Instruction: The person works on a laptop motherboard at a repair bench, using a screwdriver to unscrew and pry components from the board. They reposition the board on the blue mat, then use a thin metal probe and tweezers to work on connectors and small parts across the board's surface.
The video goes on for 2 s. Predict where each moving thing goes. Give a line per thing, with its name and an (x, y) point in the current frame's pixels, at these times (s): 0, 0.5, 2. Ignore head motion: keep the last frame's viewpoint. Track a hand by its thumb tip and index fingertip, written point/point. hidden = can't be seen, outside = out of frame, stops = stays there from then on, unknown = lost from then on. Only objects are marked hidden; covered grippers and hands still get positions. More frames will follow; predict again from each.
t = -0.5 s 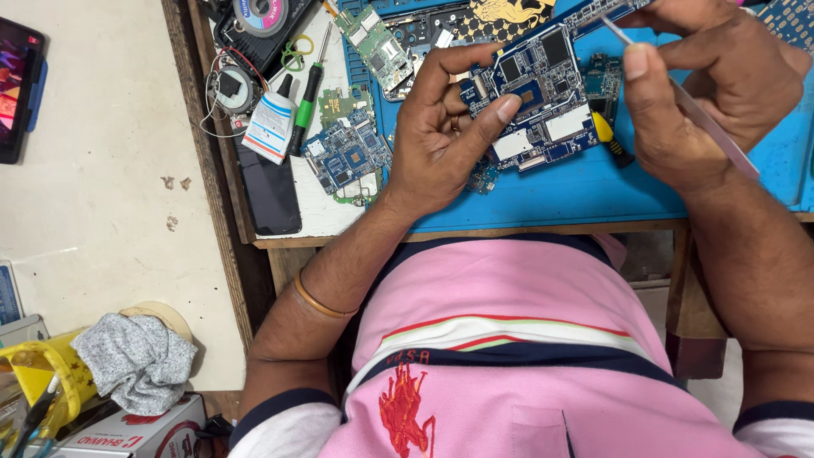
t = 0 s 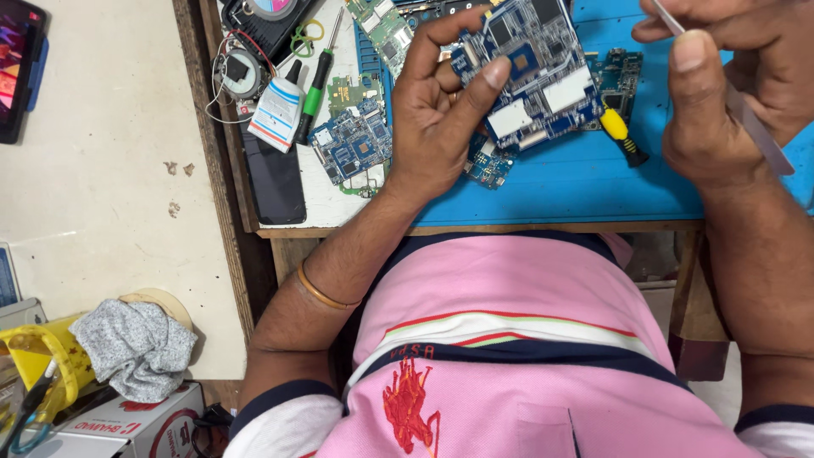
large blue circuit board: (528, 73) (505, 50) (530, 78)
metal tweezers: (722, 85) (650, 120) (666, 113)
left hand: (495, 73)/(485, 29) (469, 61)/(454, 15) (520, 98)/(491, 25)
right hand: (658, 61)/(663, 61) (584, 94)/(608, 92) (601, 87)/(620, 83)

